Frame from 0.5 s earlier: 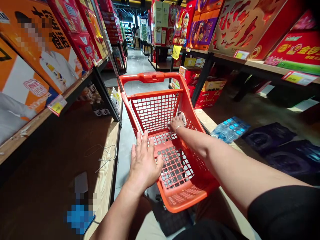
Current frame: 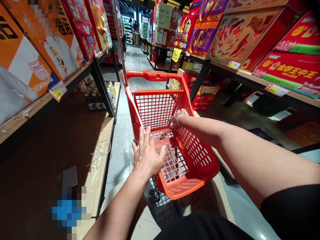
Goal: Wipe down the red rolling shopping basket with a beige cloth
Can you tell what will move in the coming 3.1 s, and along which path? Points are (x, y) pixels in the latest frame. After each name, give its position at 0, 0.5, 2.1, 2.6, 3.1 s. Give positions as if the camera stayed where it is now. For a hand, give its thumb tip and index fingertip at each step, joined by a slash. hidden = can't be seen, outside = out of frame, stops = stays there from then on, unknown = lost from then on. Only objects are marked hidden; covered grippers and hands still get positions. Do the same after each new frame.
beige cloth: hidden (182, 143) hidden hidden (173, 180)
left hand: (163, 146)/(157, 138) (162, 149)/(157, 141) (158, 156)/(158, 137) stops

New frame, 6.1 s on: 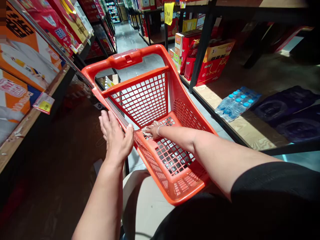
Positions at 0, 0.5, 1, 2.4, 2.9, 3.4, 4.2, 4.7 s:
red rolling shopping basket: (155, 127) (157, 125) (159, 126) (159, 132) (158, 131) (151, 129) (138, 118) (137, 116)
beige cloth: hidden hidden (153, 158) (174, 173) (193, 131) (186, 135) (156, 149) (169, 102)
left hand: (132, 127)/(113, 110) (131, 121)/(119, 106) (129, 123)/(117, 107) (148, 146)/(148, 137) (193, 203)/(184, 188) (163, 179)/(166, 154) (162, 160)/(144, 139) (166, 152)/(158, 143)

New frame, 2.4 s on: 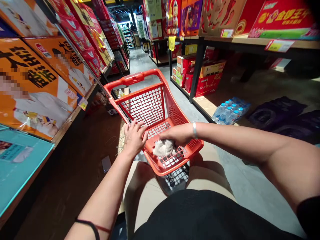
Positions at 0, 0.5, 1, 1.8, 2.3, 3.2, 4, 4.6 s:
red rolling shopping basket: (155, 123) (155, 123) (150, 121) (142, 112) (141, 112) (144, 112) (151, 111) (153, 110)
beige cloth: (163, 149) (181, 125) (175, 127) (153, 137) (163, 103) (170, 88) (181, 90) (167, 119)
left hand: (147, 132)/(148, 127) (176, 171)/(171, 165) (156, 156)/(159, 138) (157, 145)/(144, 127) (159, 139)/(155, 133) (151, 136)/(150, 135) (154, 136)/(151, 134) (157, 139)/(151, 121)
right hand: (176, 144)/(164, 145) (183, 127)/(180, 124) (176, 129)/(177, 128) (157, 140)/(155, 136) (164, 112)/(161, 113) (172, 93)/(166, 88) (181, 93)/(176, 90) (166, 123)/(163, 116)

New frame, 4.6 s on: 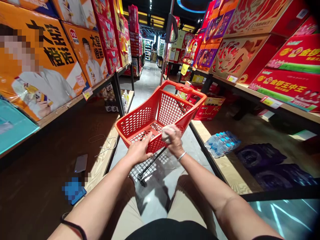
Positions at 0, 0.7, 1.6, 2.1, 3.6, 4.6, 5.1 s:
red rolling shopping basket: (156, 121) (157, 122) (157, 125) (161, 123) (161, 126) (161, 126) (159, 130)
beige cloth: (167, 135) (158, 151) (181, 140) (190, 134) (175, 132) (179, 149) (185, 148)
left hand: (151, 153)/(150, 132) (154, 146)/(150, 144) (142, 140)/(140, 142) (151, 135)/(149, 135) (147, 137)/(146, 137) (156, 134)/(156, 133) (153, 136)/(154, 135)
right hand: (165, 138)/(165, 131) (156, 154)/(157, 147) (176, 143)/(180, 137) (186, 135)/(194, 130) (178, 135)/(170, 130) (176, 153)/(181, 145) unknown

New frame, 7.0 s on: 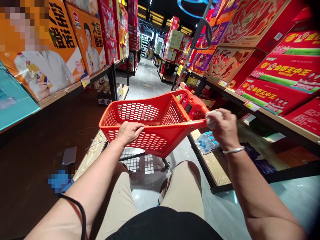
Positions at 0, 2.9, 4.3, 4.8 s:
left hand: (144, 127)/(144, 128) (164, 134)/(163, 132) (184, 143)/(180, 133) (170, 134)/(170, 127)

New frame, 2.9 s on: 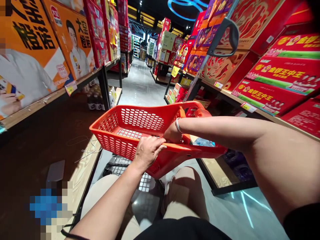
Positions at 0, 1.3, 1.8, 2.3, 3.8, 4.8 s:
red rolling shopping basket: (153, 137) (161, 138) (160, 133) (159, 135) (159, 133) (167, 133)
beige cloth: hidden hidden hidden (206, 146) (201, 122) (202, 139)
left hand: (166, 146)/(165, 142) (191, 157)/(185, 144) (174, 147)/(172, 137) (165, 146)/(165, 135) (154, 155)/(140, 145) (153, 152)/(142, 145)

